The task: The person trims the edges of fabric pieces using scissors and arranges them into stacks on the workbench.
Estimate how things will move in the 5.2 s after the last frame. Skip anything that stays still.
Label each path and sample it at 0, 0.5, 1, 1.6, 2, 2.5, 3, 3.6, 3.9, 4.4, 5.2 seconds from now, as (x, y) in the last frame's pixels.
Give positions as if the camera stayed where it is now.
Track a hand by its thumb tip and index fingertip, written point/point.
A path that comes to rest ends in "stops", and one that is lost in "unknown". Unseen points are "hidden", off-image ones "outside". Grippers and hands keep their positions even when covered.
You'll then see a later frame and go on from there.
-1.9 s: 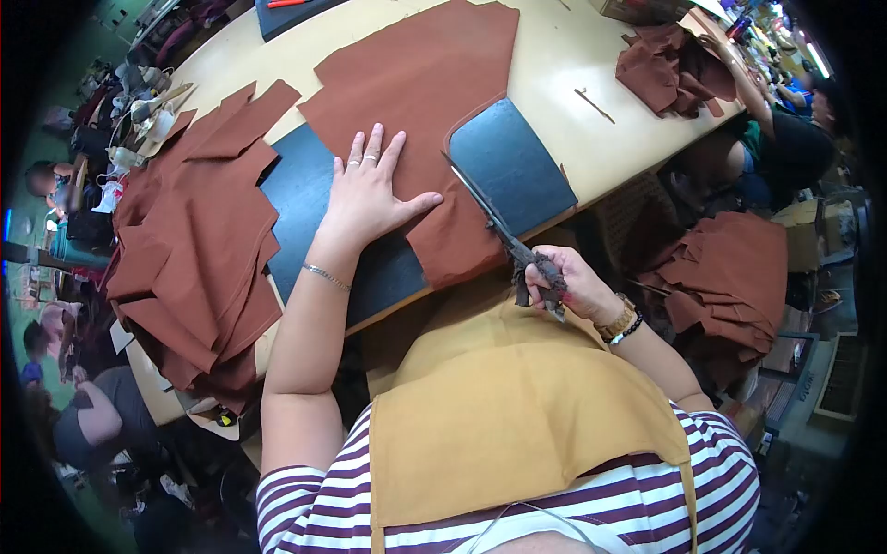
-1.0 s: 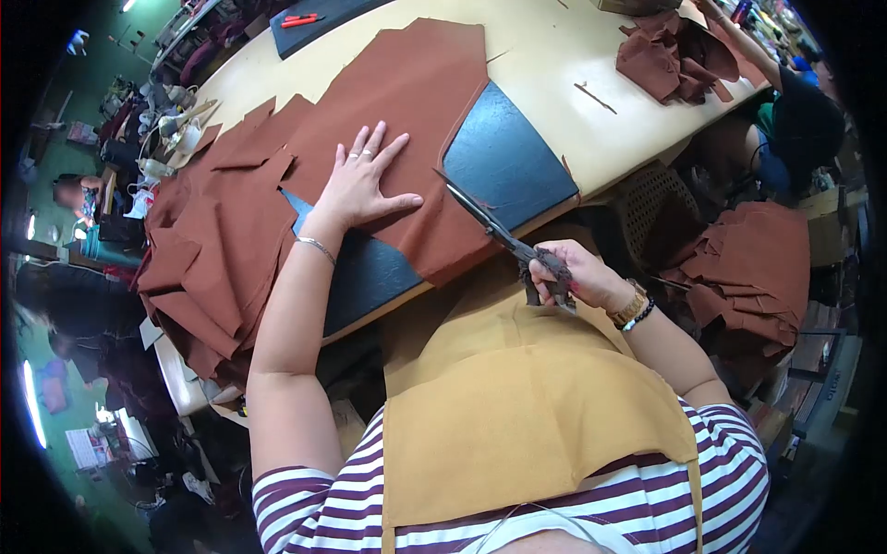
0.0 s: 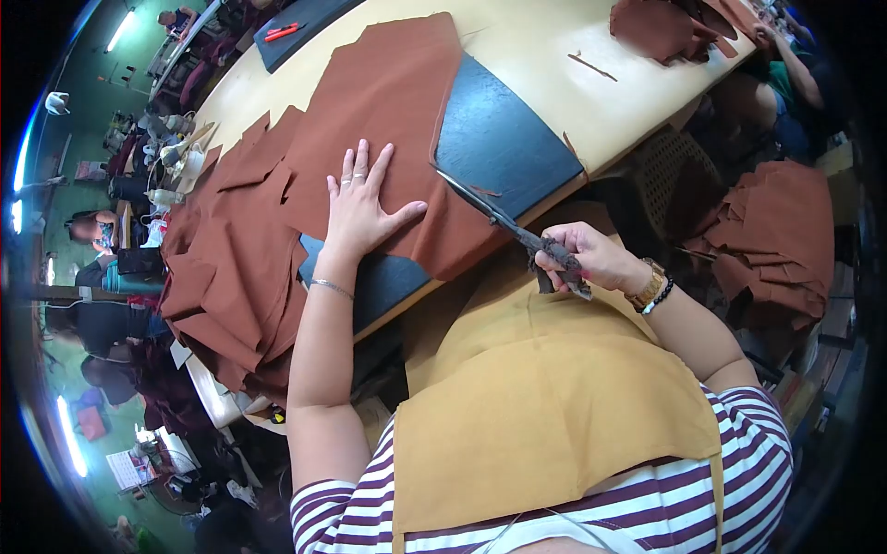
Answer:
large scissors with cloth-wrapped handles: (513, 227) (516, 234) (524, 237) (520, 230) (536, 235) (530, 226) (526, 222) (519, 216) (521, 219) (523, 219) (515, 208)
rust-brown fabric panel: (377, 136) (377, 135) (378, 135) (378, 153) (379, 155) (379, 158) (380, 162) (386, 175) (384, 177) (389, 183) (394, 188)
right hand: (537, 259)/(546, 267) (540, 267)/(544, 274) (545, 271)/(552, 279) (538, 253)/(542, 266) (551, 263)/(558, 275) (545, 256)/(547, 265) (546, 253)/(544, 265) (543, 246)/(542, 258) (539, 248)/(544, 262) (538, 244)/(544, 256) (528, 229)/(533, 244)

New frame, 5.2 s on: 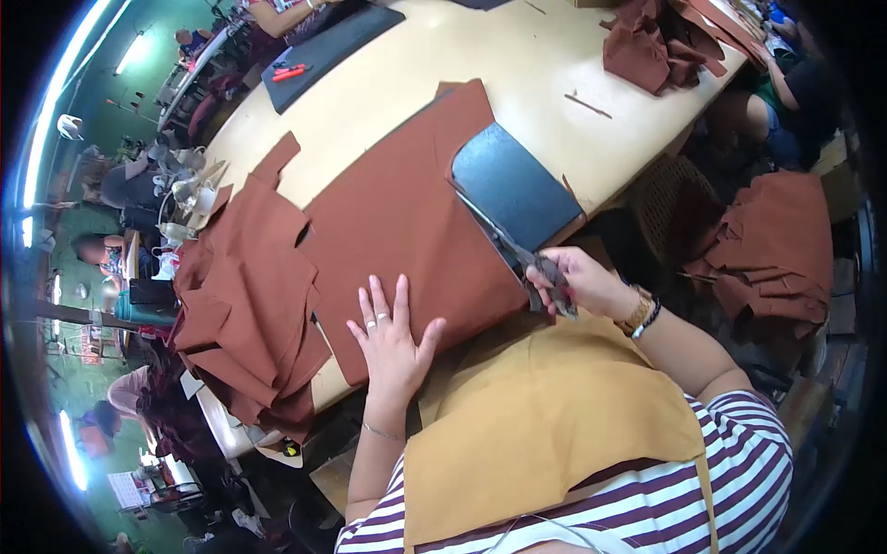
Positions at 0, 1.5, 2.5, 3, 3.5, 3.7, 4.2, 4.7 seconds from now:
rust-brown fabric panel: (405, 235) (424, 261) (428, 262) (430, 263) (452, 265) (459, 272) (475, 287) (479, 288)
left hand: (441, 323)/(400, 281) (437, 236)/(418, 160) unknown

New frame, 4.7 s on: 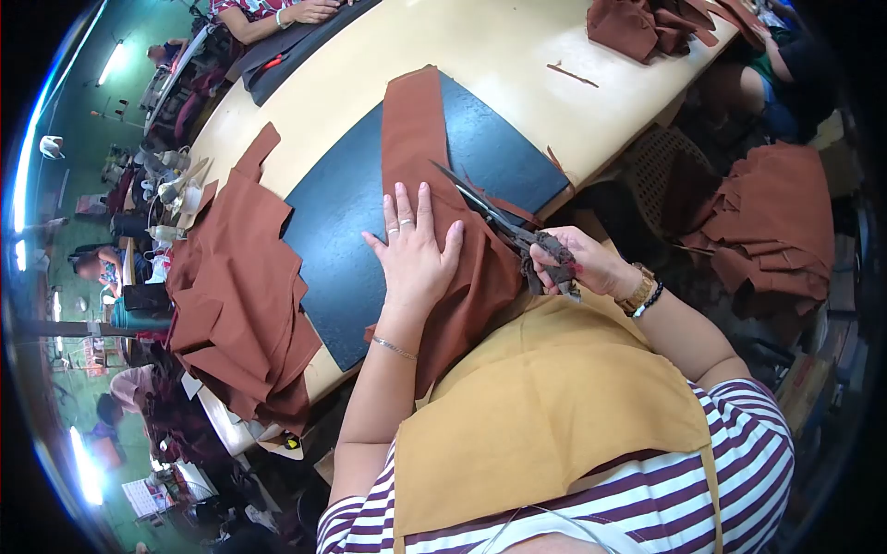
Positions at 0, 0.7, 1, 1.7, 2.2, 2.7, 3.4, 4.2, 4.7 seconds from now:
large scissors with cloth-wrapped handles: (510, 230) (509, 243) (502, 238) (544, 215) (543, 227) (526, 230) (527, 230) (538, 233) (535, 228)
rust-brown fabric panel: (466, 268) (472, 268) (473, 258) (404, 249) (413, 266) (384, 303) (392, 310) (394, 315) (378, 308)
right hand: (530, 248)/(541, 263) (524, 270)/(520, 277) (515, 264)/(511, 271) (572, 234)/(549, 260) (589, 238)/(567, 279) (546, 254)/(554, 274) (552, 256)/(559, 273) (559, 261)/(569, 279) (554, 255)/(563, 274)

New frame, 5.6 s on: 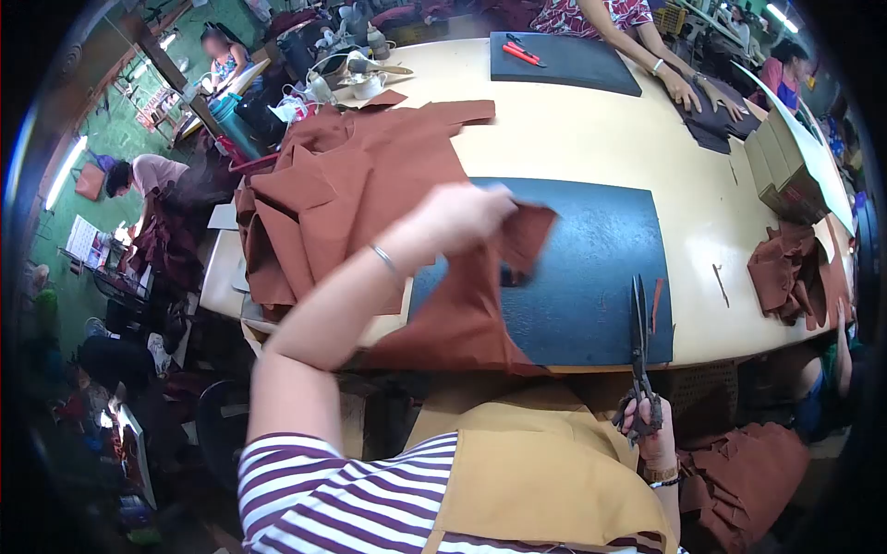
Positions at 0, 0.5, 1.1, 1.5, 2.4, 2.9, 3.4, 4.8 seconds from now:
large scissors with cloth-wrapped handles: (639, 363) (639, 368) (744, 282) (748, 289) stops
rust-brown fabric panel: (464, 305) (353, 172) (411, 170) stops
rust-brown fabric panel: hidden hidden (771, 469) (771, 469) (777, 479) (685, 285) (661, 262) (626, 256)
left hand: (505, 209)/(501, 207) (220, 90)/(214, 79) (482, 226)/(477, 186) (584, 274)/(588, 245) (585, 279)/(591, 248) (482, 224)/(501, 203) (548, 195)/(542, 172) (541, 270)/(528, 215)
right hand: (645, 400)/(631, 411) (639, 399)/(633, 410) (748, 301)/(751, 301) (667, 349)/(670, 333) (795, 450)/(795, 448) (648, 299)/(633, 304) (626, 345)/(630, 323) (616, 314)/(635, 283)

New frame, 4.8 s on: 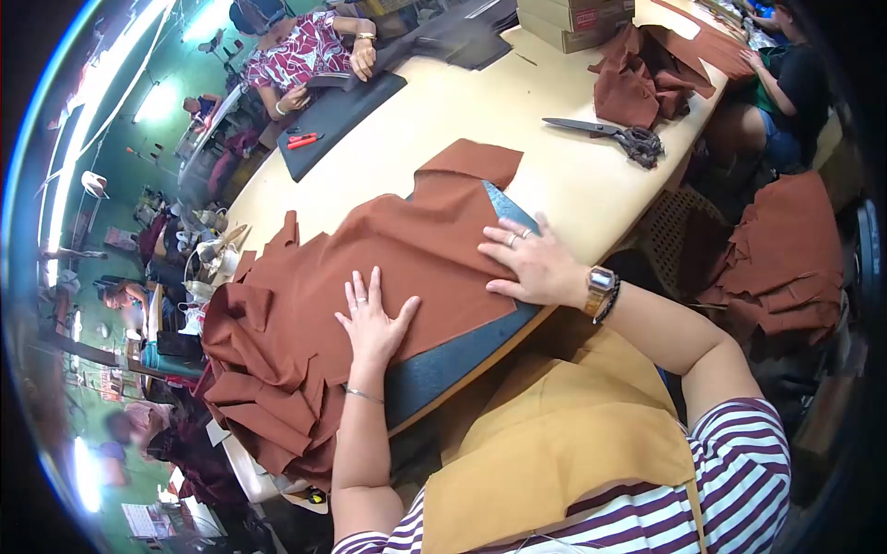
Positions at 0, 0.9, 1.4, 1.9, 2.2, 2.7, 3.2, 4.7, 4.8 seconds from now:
large scissors with cloth-wrapped handles: (613, 133) (615, 144) (593, 280) (558, 302) (561, 305) (566, 305) (568, 304) (603, 240) (604, 243)
rust-brown fabric panel: (395, 270) (350, 284) (340, 293) (340, 298) (343, 294) (346, 296) (348, 298) (389, 259) (425, 244)
left hand: (416, 301)/(374, 271) (352, 334)/(336, 289) (498, 251)/(489, 220) (478, 282)/(484, 260) (491, 293)/(485, 262) unknown
right hand: (495, 281)/(491, 242) (631, 175)/(640, 172) (613, 307)/(612, 316) (580, 325)/(580, 341) (574, 337)/(580, 341) (580, 336)/(584, 341) (578, 328)/(576, 335) (635, 254)/(611, 281) (634, 255)/(612, 284)

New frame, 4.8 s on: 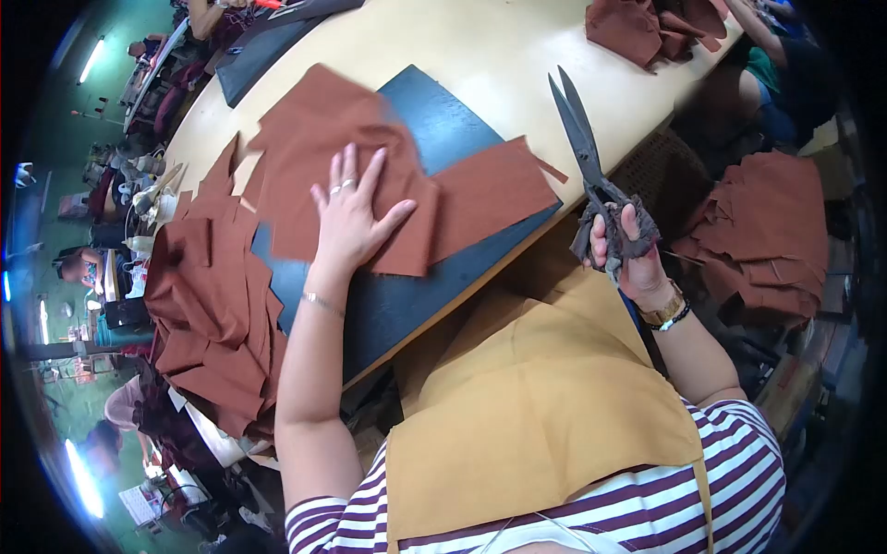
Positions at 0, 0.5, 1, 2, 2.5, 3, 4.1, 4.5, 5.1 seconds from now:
large scissors with cloth-wrapped handles: (593, 180) (553, 228) (537, 263) (516, 268) (515, 270) (512, 270) (495, 272) (492, 274) (488, 275)
rust-brown fabric panel: (360, 173) (304, 178) (303, 201) (325, 206) (330, 213) (336, 217) (340, 213) (339, 212) (342, 194)
left hand: (408, 206)/(377, 154) (311, 198)/(276, 165) (432, 304)/(441, 277) (422, 284)/(371, 232) (432, 296)/(381, 245) (449, 306)/(393, 252) (420, 279)/(353, 218) (431, 283)/(358, 226) (402, 257)/(355, 198)
right hand: (630, 201)/(599, 230) (584, 271)/(585, 277) (593, 294)/(587, 306) (560, 296)/(566, 303) (556, 302)/(566, 304) (551, 302)/(562, 305) (532, 298)/(543, 304) (531, 305)/(541, 312) (522, 306)/(532, 311)

